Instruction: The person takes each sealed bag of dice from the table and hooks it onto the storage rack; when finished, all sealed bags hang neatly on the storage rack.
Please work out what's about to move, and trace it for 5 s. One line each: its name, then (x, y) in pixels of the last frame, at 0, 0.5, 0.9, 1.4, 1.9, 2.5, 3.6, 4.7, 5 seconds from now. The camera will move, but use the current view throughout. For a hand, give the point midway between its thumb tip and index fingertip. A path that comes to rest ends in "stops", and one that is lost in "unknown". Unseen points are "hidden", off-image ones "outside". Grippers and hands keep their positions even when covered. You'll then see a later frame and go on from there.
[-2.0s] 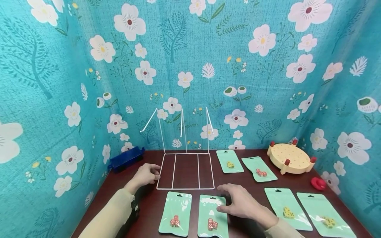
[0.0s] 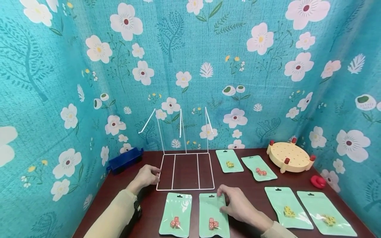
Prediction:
green sealed bag of red dice: (214, 216) (212, 214) (210, 208) (207, 198) (196, 186) (176, 171) (149, 155) (143, 149) (143, 149)
right hand: (223, 205) (220, 201) (219, 197) (215, 190) (204, 178) (185, 161) (161, 142) (151, 137) (151, 136)

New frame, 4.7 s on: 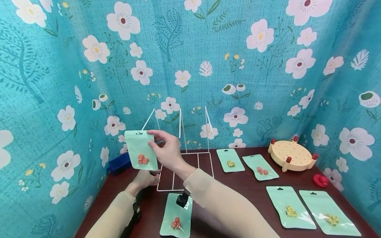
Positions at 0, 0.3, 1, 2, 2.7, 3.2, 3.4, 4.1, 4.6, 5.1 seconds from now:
green sealed bag of red dice: (142, 150) (141, 150) (147, 141) (154, 126) (155, 124) stops
right hand: (150, 137) (149, 137) (154, 128) (162, 115) (163, 115) (168, 144) (179, 165) (191, 201) (189, 201) (189, 204)

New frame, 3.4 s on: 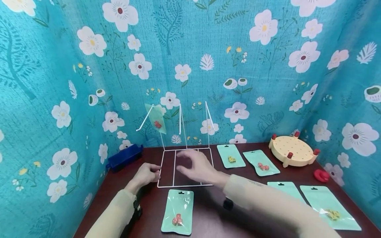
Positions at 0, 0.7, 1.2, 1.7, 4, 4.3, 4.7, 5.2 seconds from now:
green sealed bag of red dice: (178, 212) (178, 212) (178, 212) (179, 212) (153, 162) (145, 156) (141, 150) (141, 149)
right hand: (180, 162) (192, 198) (190, 198) (190, 202) (166, 150) (157, 144) (151, 138) (149, 135)

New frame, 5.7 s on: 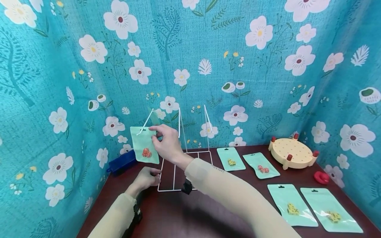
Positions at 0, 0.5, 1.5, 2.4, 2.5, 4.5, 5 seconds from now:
green sealed bag of red dice: (145, 145) (149, 135) (153, 127) (155, 124) stops
right hand: (153, 132) (157, 123) (160, 117) (219, 178) (239, 181) unknown

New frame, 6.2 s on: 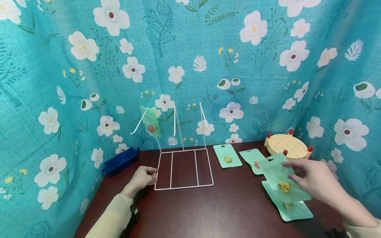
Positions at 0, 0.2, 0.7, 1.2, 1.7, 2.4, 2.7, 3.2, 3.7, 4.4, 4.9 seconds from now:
green sealed bag of yellow dice: (283, 178) (271, 174) (239, 165) (212, 159) (191, 158) (179, 152) (179, 147) (177, 134) (177, 126) (177, 123) (178, 121)
right hand: (289, 172) (277, 169) (248, 160) (223, 155) (203, 153) (190, 147) (190, 142) (188, 129) (186, 122) (184, 121) (209, 144)

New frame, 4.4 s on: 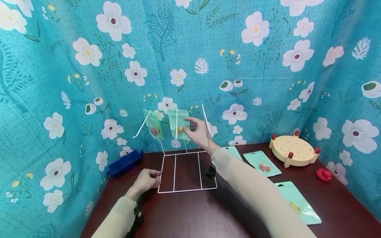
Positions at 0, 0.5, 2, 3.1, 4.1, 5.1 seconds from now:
green sealed bag of yellow dice: (295, 202) hidden (292, 203) (291, 202) (270, 196) (233, 179)
right hand: (187, 123) (211, 147) (290, 190) (290, 189) (278, 182) (243, 168)

